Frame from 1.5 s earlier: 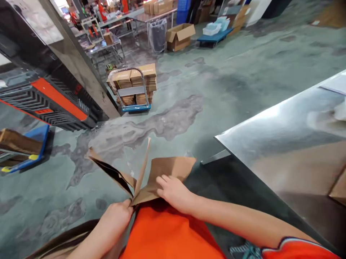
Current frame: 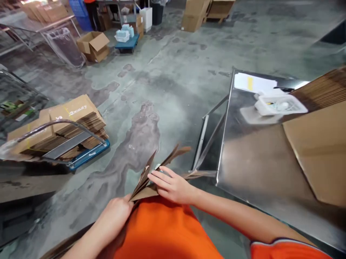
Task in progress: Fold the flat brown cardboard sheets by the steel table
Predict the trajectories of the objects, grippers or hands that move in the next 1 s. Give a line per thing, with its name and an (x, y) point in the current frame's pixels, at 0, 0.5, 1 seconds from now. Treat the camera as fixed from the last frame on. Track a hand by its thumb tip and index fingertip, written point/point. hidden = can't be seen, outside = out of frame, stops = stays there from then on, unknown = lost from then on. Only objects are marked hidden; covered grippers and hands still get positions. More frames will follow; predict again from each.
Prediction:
bunch of flattened brown cardboard sheets: (145, 189) (160, 127) (155, 89)
left hand: (128, 203)/(133, 210) (135, 138)/(141, 144) (137, 93)/(140, 99)
right hand: (157, 187)/(155, 185) (165, 130)/(165, 132) (159, 90)/(159, 93)

